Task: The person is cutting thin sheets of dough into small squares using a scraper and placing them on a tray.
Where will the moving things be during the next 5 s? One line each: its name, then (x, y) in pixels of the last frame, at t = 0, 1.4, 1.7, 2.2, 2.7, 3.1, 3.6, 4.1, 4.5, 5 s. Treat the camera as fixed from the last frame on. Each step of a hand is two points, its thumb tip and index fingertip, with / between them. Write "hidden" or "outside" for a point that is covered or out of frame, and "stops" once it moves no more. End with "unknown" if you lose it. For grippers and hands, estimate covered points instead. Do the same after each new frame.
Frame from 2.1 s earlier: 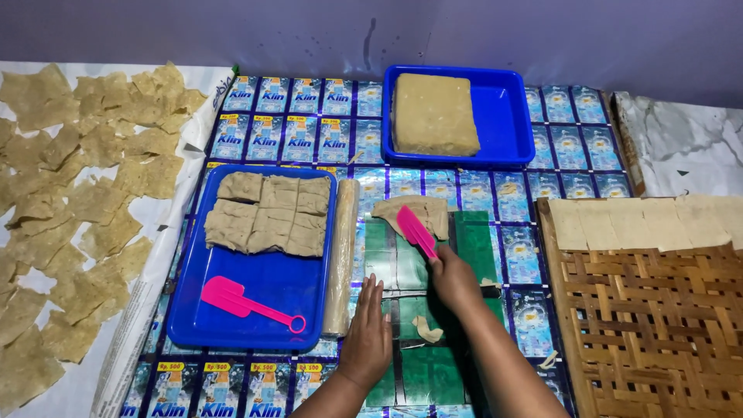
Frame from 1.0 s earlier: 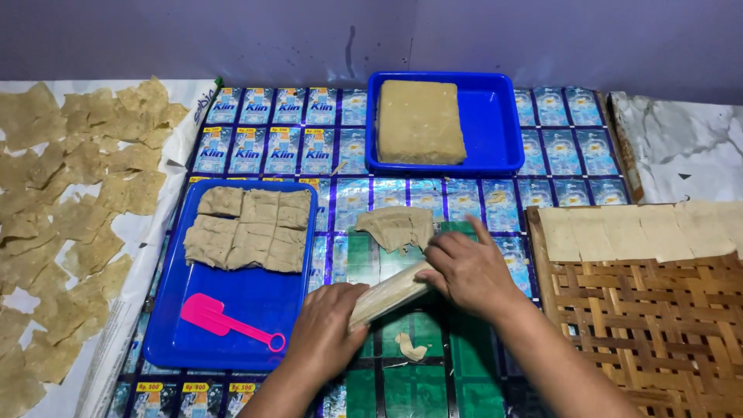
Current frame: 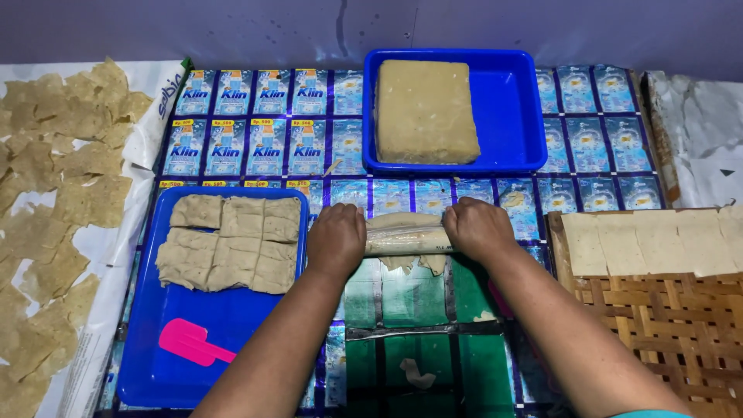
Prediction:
wooden rolling pin: (405, 239) (407, 266) (407, 249) (406, 236) (401, 261) (400, 280) (405, 240) (406, 236) (402, 259) (400, 279)
left hand: (359, 210)/(354, 224) (363, 253)/(352, 230) (358, 217)/(347, 187) (356, 197)/(347, 167) (359, 250)/(352, 228) (361, 276)/(352, 252) (360, 204)/(351, 178) (359, 195)/(349, 165) (361, 244)/(354, 219) (373, 298)/(354, 264)
right hand: (448, 211)/(460, 225) (449, 246)/(453, 213) (449, 211)/(446, 174) (441, 193)/(452, 156) (438, 243)/(449, 219) (439, 267)/(455, 237) (441, 197)/(447, 163) (439, 187)/(447, 154) (433, 238)/(437, 209) (437, 285)/(446, 248)

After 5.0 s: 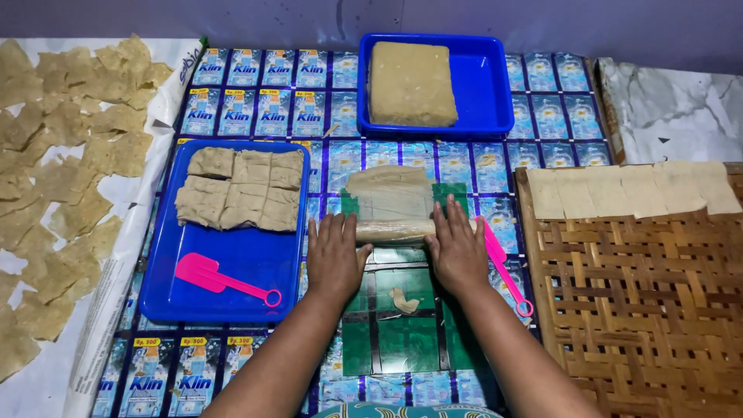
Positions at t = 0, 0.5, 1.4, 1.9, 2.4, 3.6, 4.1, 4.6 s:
pink plastic scraper: (500, 262) (489, 241) (437, 265) (435, 262) (434, 242) (386, 267) (379, 258) (377, 221)
wooden rolling pin: (395, 231) (366, 211) (332, 227) (332, 224) (333, 219) stops
left hand: (370, 250)/(353, 218) (357, 263)/(335, 241) (343, 280)/(345, 253) (344, 278)/(346, 253) (346, 275)/(347, 248) stops
right hand: (427, 237)/(436, 204) (489, 257)/(506, 250) (436, 259)/(444, 263) (433, 257)/(442, 260) (432, 237)/(440, 239) (385, 267)/(394, 269) (379, 255)/(388, 257) (379, 221)/(388, 226)

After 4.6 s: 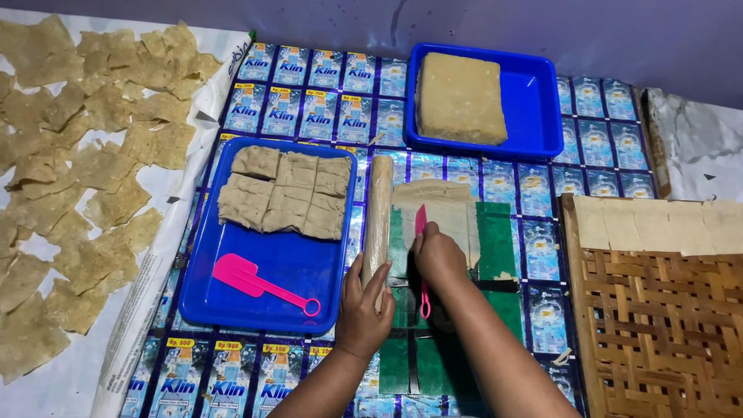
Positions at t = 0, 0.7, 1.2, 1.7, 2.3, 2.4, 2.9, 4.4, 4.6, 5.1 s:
pink plastic scraper: (421, 238) (500, 193) (498, 211) (486, 208) (447, 206) (437, 205) (490, 237) (442, 240) (500, 248) (479, 270)
right hand: (421, 237)/(429, 243) (509, 197)/(502, 191) (503, 214)/(504, 213) (485, 208)/(490, 208) (445, 203)/(448, 204) (436, 203)/(441, 204) (493, 236)/(497, 240) (448, 245)/(451, 240) (502, 253)/(512, 260) (478, 275)/(488, 281)

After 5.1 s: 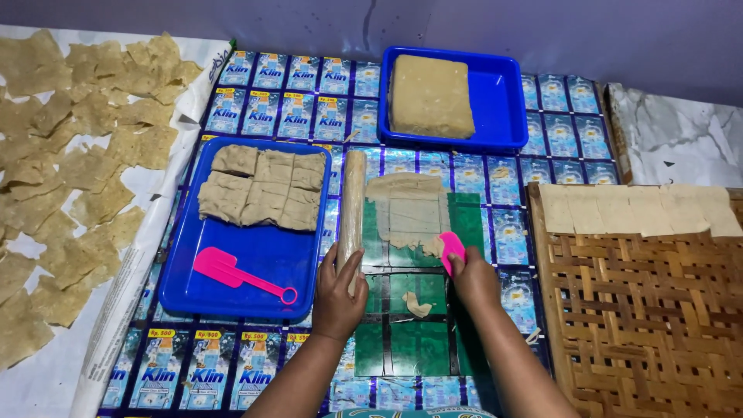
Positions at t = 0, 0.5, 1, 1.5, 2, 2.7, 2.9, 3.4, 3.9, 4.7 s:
pink plastic scraper: (453, 253) (431, 273) (463, 238) (465, 201) (453, 235) (456, 262) (451, 265) (407, 262) (460, 240) (458, 241)
left hand: (360, 274)/(363, 249) (361, 280)/(362, 251) (361, 274)/(364, 249) (361, 274)/(364, 249) (361, 275)/(365, 249) (361, 275)/(365, 248) (361, 275)/(365, 249) (361, 280)/(363, 250) (361, 281)/(363, 250) (419, 263)/(407, 229)
right hand: (451, 258)/(462, 264) (441, 291)/(436, 273) (466, 245)/(469, 243) (471, 213)/(467, 208) (456, 250)/(460, 254) (458, 266)/(454, 272) (454, 267)/(448, 270) (422, 287)/(420, 264) (469, 269)/(471, 245) (479, 257)/(478, 251)

